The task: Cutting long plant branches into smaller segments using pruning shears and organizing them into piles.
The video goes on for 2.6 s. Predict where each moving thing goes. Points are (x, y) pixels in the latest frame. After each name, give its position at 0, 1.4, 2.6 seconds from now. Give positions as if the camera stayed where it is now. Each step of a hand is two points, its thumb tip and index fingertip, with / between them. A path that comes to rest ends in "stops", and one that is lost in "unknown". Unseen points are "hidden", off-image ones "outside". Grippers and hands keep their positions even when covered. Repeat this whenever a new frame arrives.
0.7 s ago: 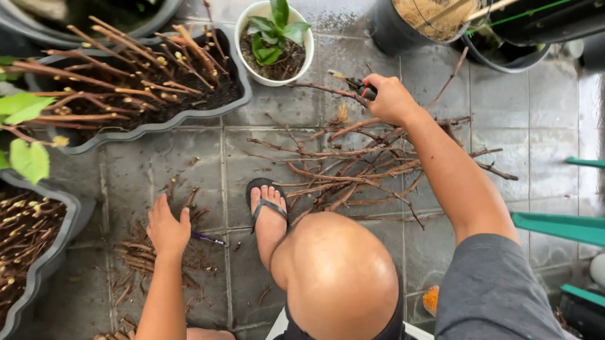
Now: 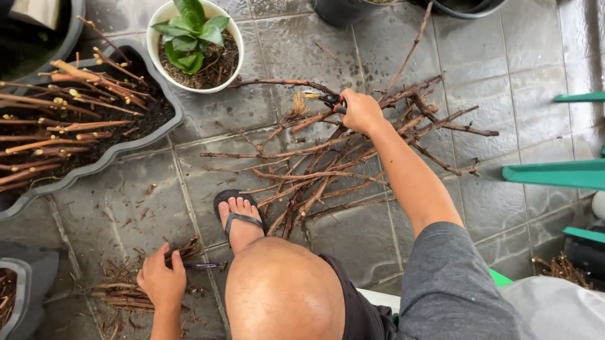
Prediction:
black and red pruning shears: (329, 100) (282, 138) (299, 144)
long thin brown branch: (284, 155) (284, 155) (222, 181)
left hand: (175, 251)/(168, 246) (250, 170)/(248, 158) (179, 195)/(182, 188)
right hand: (345, 116)/(343, 101) (296, 147)/(293, 136) (318, 155)/(309, 140)

